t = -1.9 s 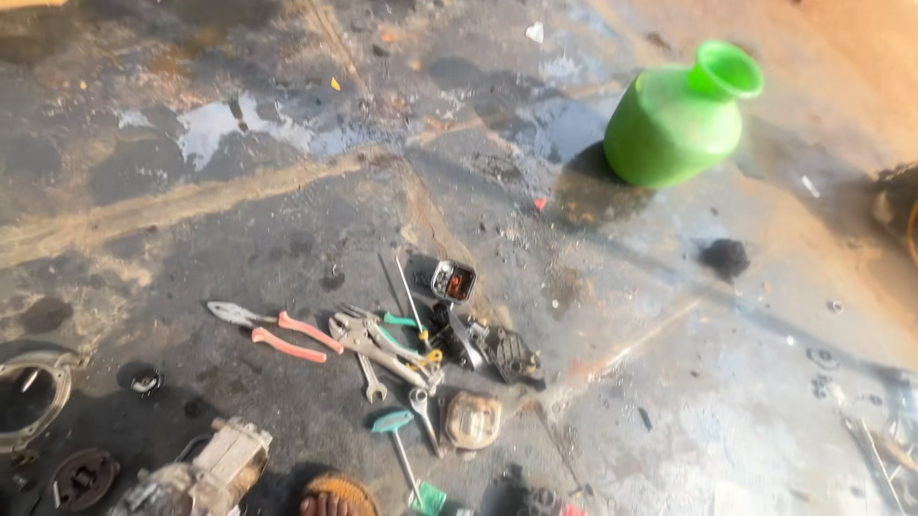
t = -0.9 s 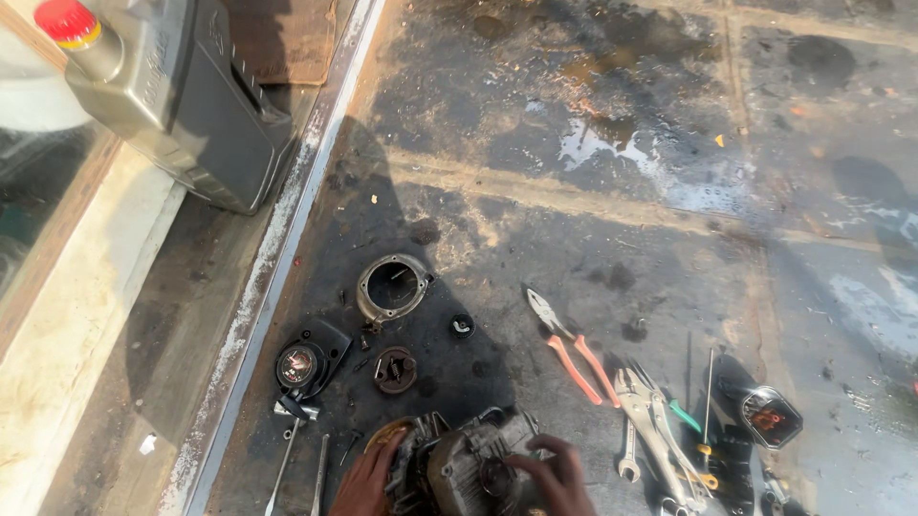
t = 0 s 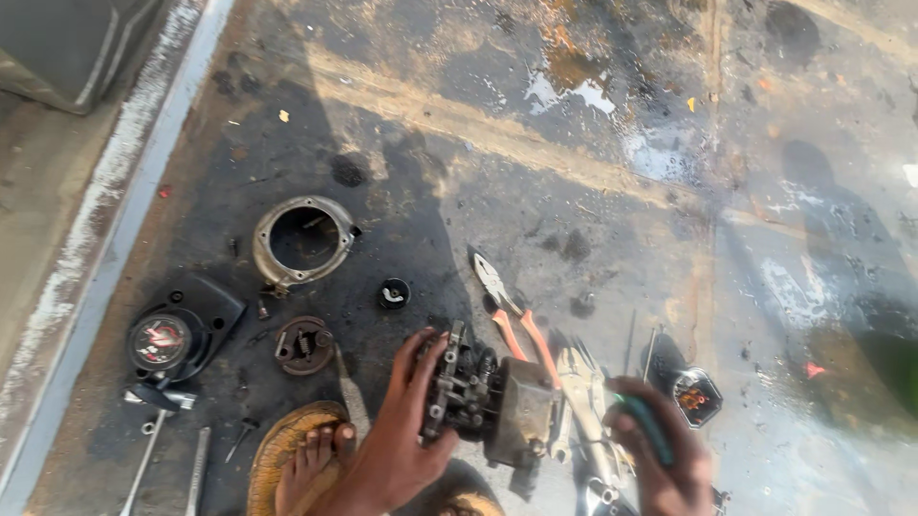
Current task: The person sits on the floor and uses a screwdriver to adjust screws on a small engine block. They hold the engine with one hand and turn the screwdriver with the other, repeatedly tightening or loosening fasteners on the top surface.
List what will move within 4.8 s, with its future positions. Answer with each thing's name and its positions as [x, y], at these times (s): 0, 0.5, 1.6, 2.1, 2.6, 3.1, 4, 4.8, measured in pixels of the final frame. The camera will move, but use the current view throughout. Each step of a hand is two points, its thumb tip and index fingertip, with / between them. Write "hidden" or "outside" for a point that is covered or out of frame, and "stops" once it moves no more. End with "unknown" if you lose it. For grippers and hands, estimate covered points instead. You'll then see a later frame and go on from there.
small metal engine block: [488, 398] [498, 414] [499, 418] [503, 419] [481, 429] [487, 450] [462, 434] [466, 422]
teal T-handle screwdriver: [638, 424] [671, 424] [574, 438] [598, 444] [552, 485] outside outside outside
left hand: [453, 433]/[444, 333] [444, 414]/[470, 327] [453, 406]/[481, 335] [464, 405]/[504, 335] [480, 406]/[536, 363] [505, 409]/[556, 413] [465, 386]/[523, 375] [437, 378]/[493, 341]
right hand: [618, 419]/[619, 389] [663, 416]/[665, 390] [613, 396]/[611, 401] [617, 418]/[630, 453] [574, 475]/[581, 485] outside outside [569, 495]/[543, 508]

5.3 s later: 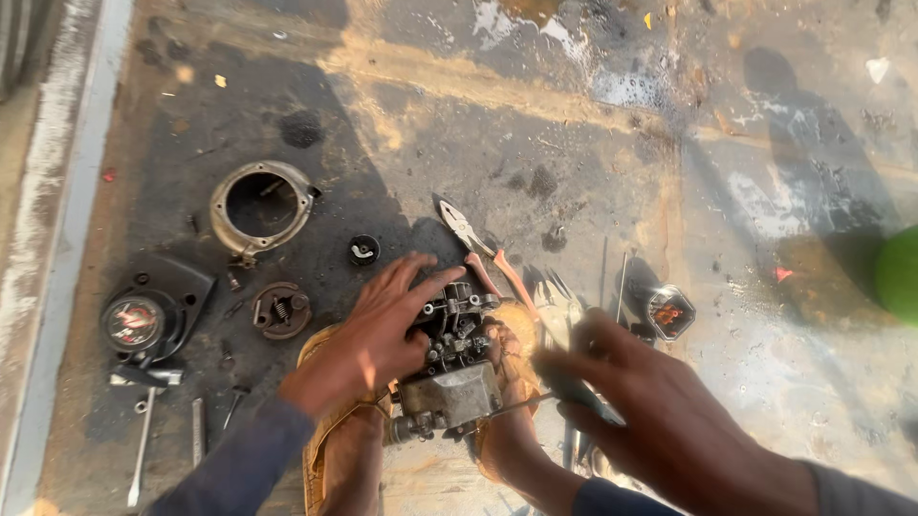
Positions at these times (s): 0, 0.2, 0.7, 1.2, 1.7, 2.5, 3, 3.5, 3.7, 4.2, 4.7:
small metal engine block: [450, 361] [446, 336] stops
teal T-handle screwdriver: [556, 390] [535, 412] [569, 437] [565, 434] [558, 430] [580, 429] [568, 413] [573, 416] [555, 424] [566, 421] [564, 411]
left hand: [425, 347]/[472, 281] [522, 429]/[540, 386] [545, 432]/[561, 442] [543, 435]/[560, 434] [539, 429]/[561, 424] [545, 429]/[564, 420] [539, 428]/[556, 421] [538, 424]/[556, 417] [538, 429]/[547, 424] [540, 429]/[551, 427] [546, 424]/[553, 418]
right hand: [546, 433]/[529, 386] [549, 478]/[530, 458] [586, 450]/[591, 397] [559, 490]/[549, 459] [571, 481]/[568, 449] [628, 485]/[617, 436] [567, 480]/[564, 442] [596, 436]/[611, 398] [575, 459]/[580, 419] [566, 472]/[557, 435] [576, 476]/[581, 441]

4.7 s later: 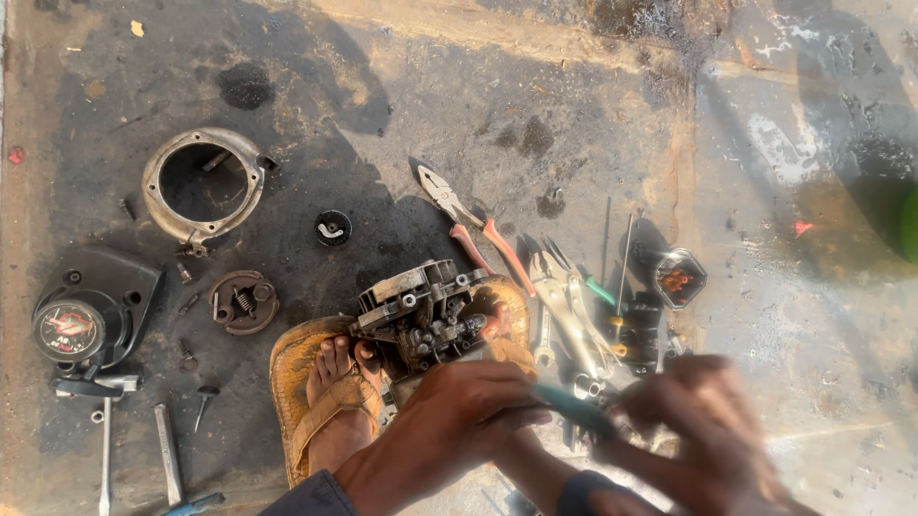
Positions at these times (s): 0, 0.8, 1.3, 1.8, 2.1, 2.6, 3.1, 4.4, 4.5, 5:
small metal engine block: [425, 325] [425, 325] [425, 325] [425, 325] [425, 325] [425, 325] [423, 333] [429, 351] [431, 352] [426, 318]
teal T-handle screwdriver: [562, 404] [566, 407] [574, 422] [567, 416] [543, 414] [533, 413] [560, 424] [756, 344] [748, 346] [716, 359]
left hand: [542, 422]/[550, 413] [540, 422]/[548, 413] [537, 423]/[541, 421] [545, 426]/[519, 417] [530, 416]/[547, 414] [519, 429]/[534, 393] [483, 411]/[494, 428] [521, 440]/[507, 401] [528, 433]/[513, 395] [490, 408]/[503, 407]
right hand: [576, 479]/[581, 436] [569, 480]/[568, 437] [585, 444]/[588, 394] [592, 474]/[607, 372] [560, 461]/[545, 423] [540, 466]/[515, 416] [551, 444]/[530, 403] [747, 338]/[764, 287] [744, 345]/[762, 294] [685, 361]/[691, 323]

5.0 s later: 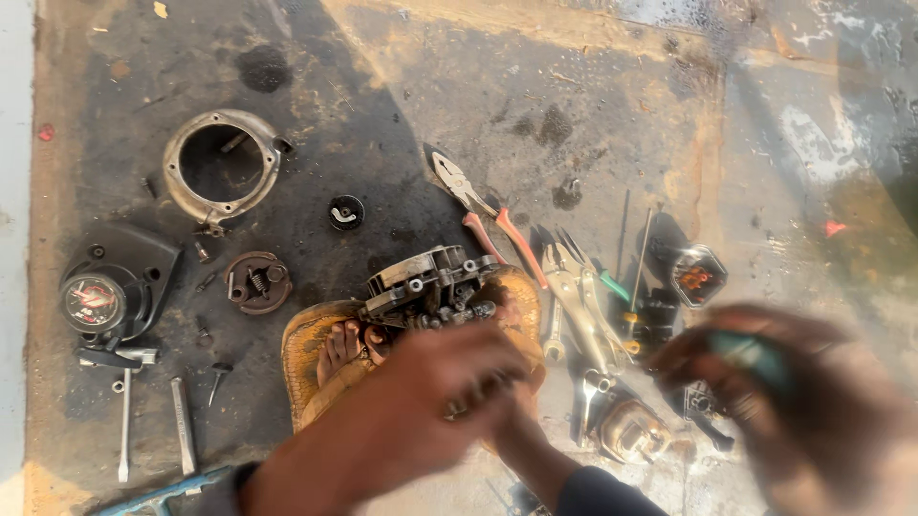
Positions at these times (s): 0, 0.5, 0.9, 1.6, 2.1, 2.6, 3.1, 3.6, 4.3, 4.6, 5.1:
small metal engine block: [433, 304] [440, 341] [439, 341] [447, 344] [461, 340] [466, 336] [457, 342] [458, 335] [462, 341] [448, 334] [431, 328]
teal T-handle screwdriver: [732, 358] [527, 382] [489, 405] [478, 431] [498, 401] [495, 415] [484, 416] [460, 412] [468, 421] [471, 426] [477, 433]
left hand: [494, 397]/[508, 396] [394, 299]/[406, 292] [441, 284]/[436, 267] [487, 269]/[463, 232] [494, 264]/[447, 250] [507, 261]/[465, 253] [504, 261]/[464, 250] [507, 264]/[466, 256] [515, 278]/[475, 263] [517, 276]/[483, 240] [463, 455]/[487, 440]
right hand: [698, 359]/[707, 320] [519, 405]/[512, 359] [494, 434]/[484, 397] [490, 449]/[489, 423] [478, 432]/[491, 431] [486, 427]/[505, 428] [492, 443]/[505, 423] [460, 426]/[480, 409] [417, 491]/[448, 477] [396, 463]/[420, 413] [495, 511]/[457, 412]

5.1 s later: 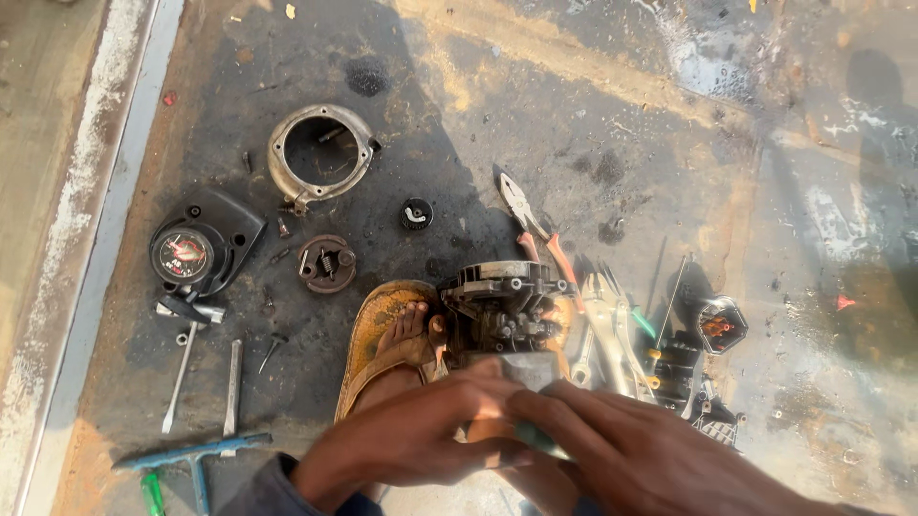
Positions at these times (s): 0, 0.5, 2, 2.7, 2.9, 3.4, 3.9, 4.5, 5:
teal T-handle screwdriver: [531, 433] [559, 465] [558, 456] [572, 454] [569, 457] [558, 436] [553, 438] [566, 454] [574, 448]
left hand: [515, 452]/[537, 442] [522, 451]/[535, 450] [535, 460]/[542, 453] stops
right hand: [543, 506]/[518, 410] [596, 478]/[590, 422] [577, 486]/[568, 452] [567, 491]/[564, 462] [594, 479]/[605, 430] [595, 485]/[599, 454] [597, 482]/[599, 443] [586, 486]/[576, 440] [567, 476]/[558, 432]

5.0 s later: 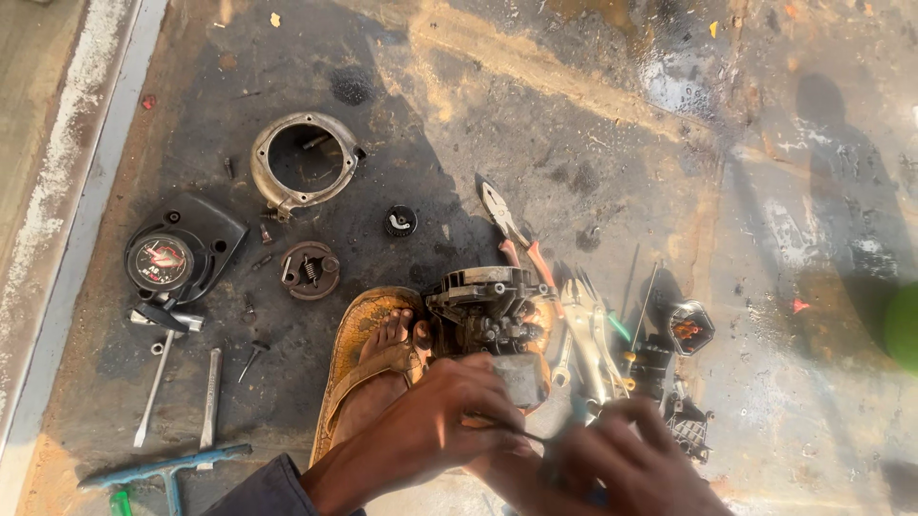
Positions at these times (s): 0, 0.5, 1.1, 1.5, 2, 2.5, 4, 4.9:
teal T-handle screwdriver: [555, 446] [557, 460] [556, 445] [549, 455] [534, 444] [519, 455] [750, 442] [647, 327]
left hand: [514, 453]/[515, 449] [518, 458]/[520, 453] [513, 448]/[509, 447] [518, 453]/[496, 446] [494, 444]/[513, 435] [509, 451]/[498, 433] [473, 408]/[525, 389] [420, 390]/[511, 414]
right hand: [549, 473]/[540, 431] [578, 483]/[571, 451] [567, 469]/[558, 442] [551, 477]/[544, 426] [554, 501]/[551, 466] [550, 479]/[533, 431] [744, 467]/[733, 430] [645, 346]/[640, 312]

